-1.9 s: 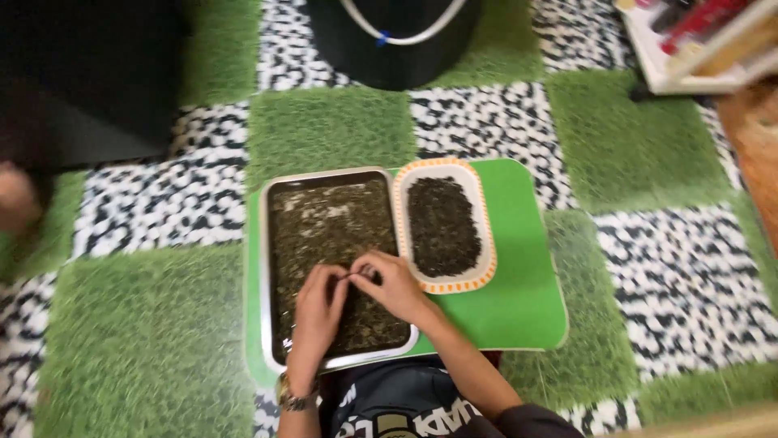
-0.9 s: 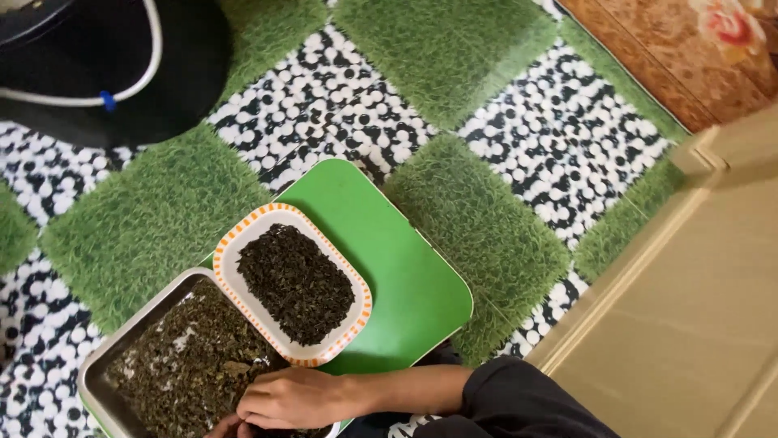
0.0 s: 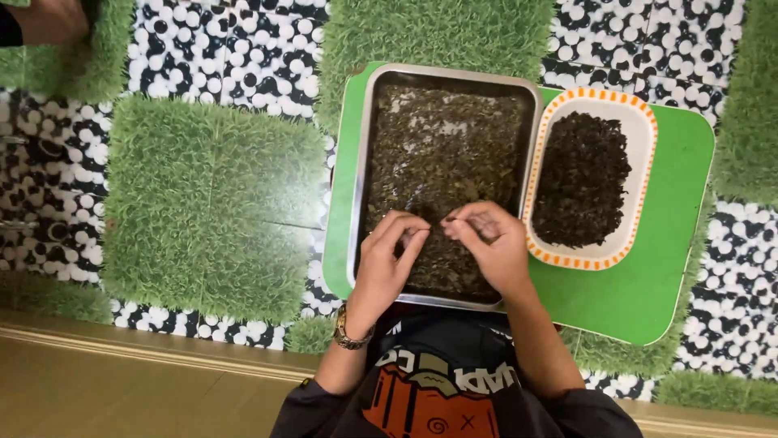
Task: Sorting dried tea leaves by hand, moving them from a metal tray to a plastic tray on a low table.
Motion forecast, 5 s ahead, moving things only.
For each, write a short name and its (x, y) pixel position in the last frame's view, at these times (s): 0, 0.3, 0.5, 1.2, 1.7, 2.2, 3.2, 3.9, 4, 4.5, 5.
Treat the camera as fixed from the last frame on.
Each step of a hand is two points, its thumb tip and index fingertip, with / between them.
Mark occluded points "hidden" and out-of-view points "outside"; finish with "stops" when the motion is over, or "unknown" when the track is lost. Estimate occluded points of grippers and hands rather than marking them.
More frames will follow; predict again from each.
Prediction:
small dark tea leaf piece: (447, 220) (445, 225) (469, 211) hidden hidden hidden hidden hidden hidden hidden hidden
left hand: (426, 231)/(430, 228) (426, 230)/(433, 220) (459, 233)/(456, 219) (478, 226)/(478, 213) (445, 245)/(447, 237) (450, 250)/(449, 246) (420, 199)/(432, 185) (414, 185)/(421, 164) (420, 184)/(421, 162) (429, 175)/(434, 163) (419, 165)/(427, 160)
right hand: (455, 223)/(458, 219) (459, 224)/(462, 222) (472, 228)/(477, 222) (480, 234)/(490, 223) (464, 244)/(464, 232) (462, 244)/(461, 238) (569, 213)/(580, 206) (456, 200)/(455, 180) (452, 199)/(452, 182) (452, 202)/(454, 193) (456, 203)/(455, 200)

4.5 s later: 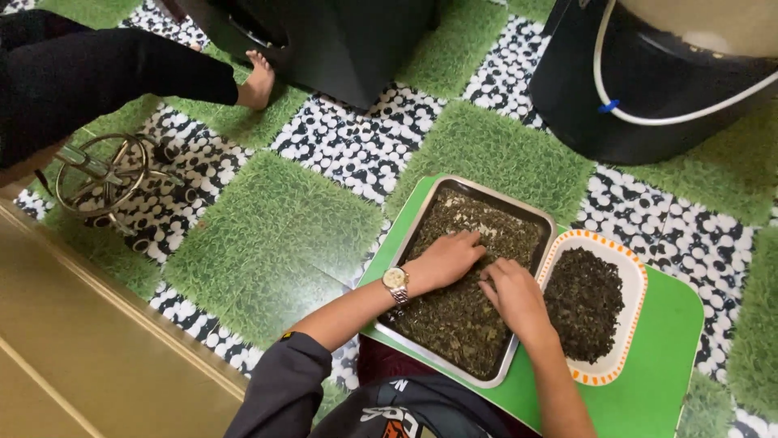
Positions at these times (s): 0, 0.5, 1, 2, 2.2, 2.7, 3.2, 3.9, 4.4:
left hand: (471, 258)/(478, 251) (466, 246)/(473, 245) (485, 256)/(481, 257) (465, 258)/(460, 253) (465, 256)/(460, 252) (467, 274)/(467, 275) (454, 319)/(454, 315) (460, 311)/(467, 303) (455, 308)/(458, 303)
right hand: (485, 284)/(488, 278) (491, 276)/(491, 273) (505, 266)/(510, 264) (587, 330)/(586, 326) (583, 331)/(583, 327) (492, 300)/(495, 289) (463, 322)/(462, 316) (471, 310)/(473, 306) (475, 313)/(475, 307)

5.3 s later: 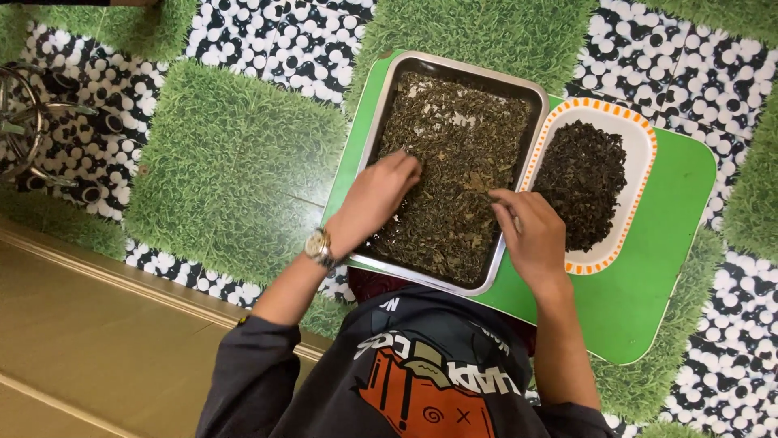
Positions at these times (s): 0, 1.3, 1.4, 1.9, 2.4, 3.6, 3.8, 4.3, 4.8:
left hand: (414, 178)/(413, 172) (449, 148)/(461, 132) (452, 147)/(455, 136) (450, 138)/(461, 121) (476, 160)/(469, 150) (429, 202)/(436, 194) (425, 227)/(431, 221) (433, 244)/(436, 241) (434, 246)/(437, 243)
right hand: (498, 206)/(493, 192) (507, 217)/(509, 207) (509, 216)/(510, 207) (508, 218)/(510, 209) (507, 220)/(509, 211) (505, 157)/(504, 153) (502, 151)/(504, 144) (501, 144)/(507, 138) (499, 143)/(505, 135)

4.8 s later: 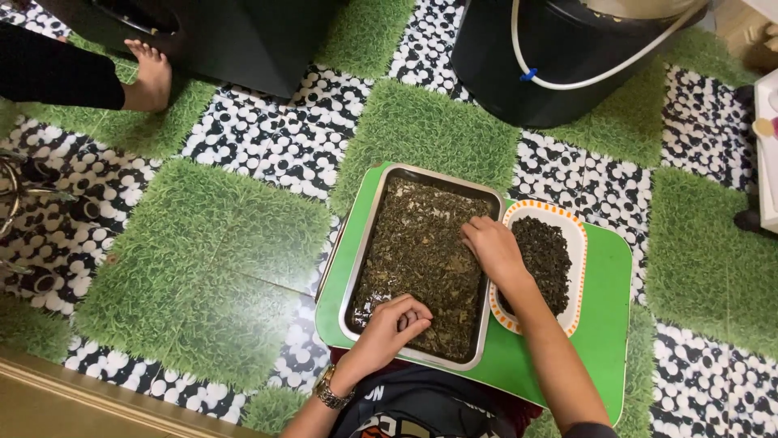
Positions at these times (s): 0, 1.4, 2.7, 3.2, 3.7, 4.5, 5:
left hand: (427, 324)/(429, 322) (427, 305)/(429, 296) (442, 319)/(424, 302) (409, 313)/(415, 271) (401, 301)/(410, 261) (412, 287)/(416, 252) (413, 280)/(418, 257)
right hand: (465, 239)/(468, 233) (431, 302)/(429, 293) (443, 308)/(439, 303) (541, 287)/(539, 280) (420, 311)/(427, 275) (424, 292)/(424, 273) (425, 284)/(427, 270)

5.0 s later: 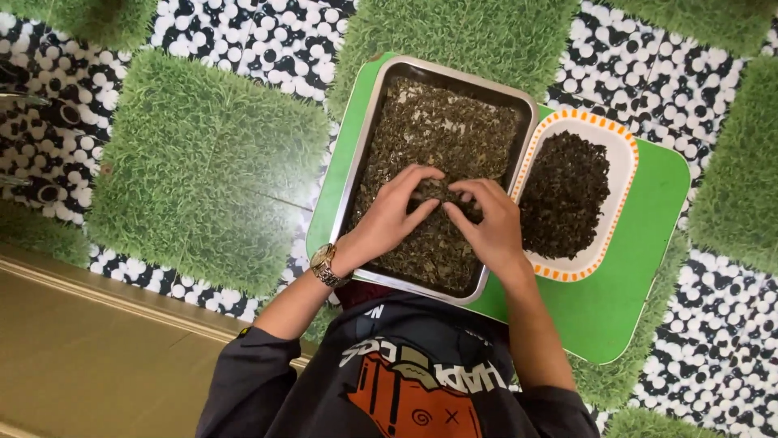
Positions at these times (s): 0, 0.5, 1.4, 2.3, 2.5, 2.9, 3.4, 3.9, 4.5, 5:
left hand: (435, 200)/(443, 173) (439, 195)/(442, 172) (438, 199)/(440, 180) (447, 206)/(450, 203) (448, 211)/(452, 207) (447, 215)/(448, 214) (448, 213)/(448, 206) (442, 218)/(447, 215) (429, 201)/(429, 200) (425, 227)/(424, 220)
right hand: (449, 204)/(453, 188) (448, 204)/(453, 186) (457, 203)/(457, 198) (459, 210)/(457, 205) (457, 215)/(458, 209) (455, 219)/(454, 216) (458, 221)/(457, 221) (462, 221)/(460, 221) (467, 221)/(465, 218) (460, 223)/(461, 216)

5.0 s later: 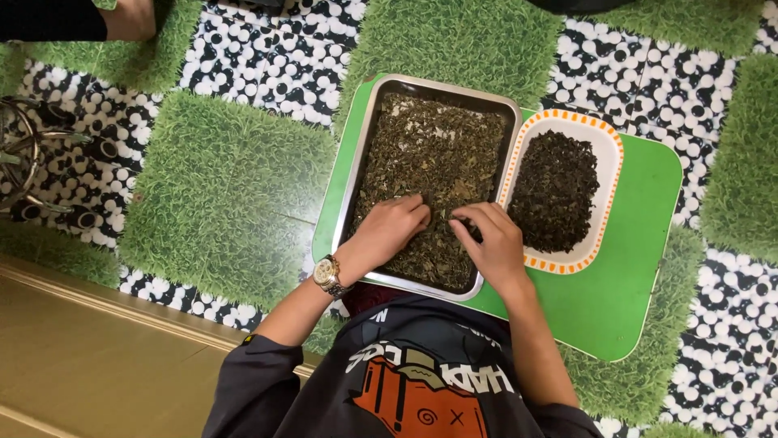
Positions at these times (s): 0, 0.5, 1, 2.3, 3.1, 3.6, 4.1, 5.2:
left hand: (422, 225)/(421, 219) (420, 179)/(427, 162) (418, 151)/(419, 140) (430, 184)/(439, 176) (428, 211)/(432, 207) (426, 216)/(428, 212) (426, 218)/(429, 211) (432, 200)/(440, 185)
right hand: (454, 218)/(454, 211) (463, 225)/(465, 218) (468, 229)/(470, 222) (462, 210)/(467, 201) (440, 204)/(442, 206) (438, 214)/(441, 213) (442, 216)/(446, 213) (453, 202)/(455, 196)

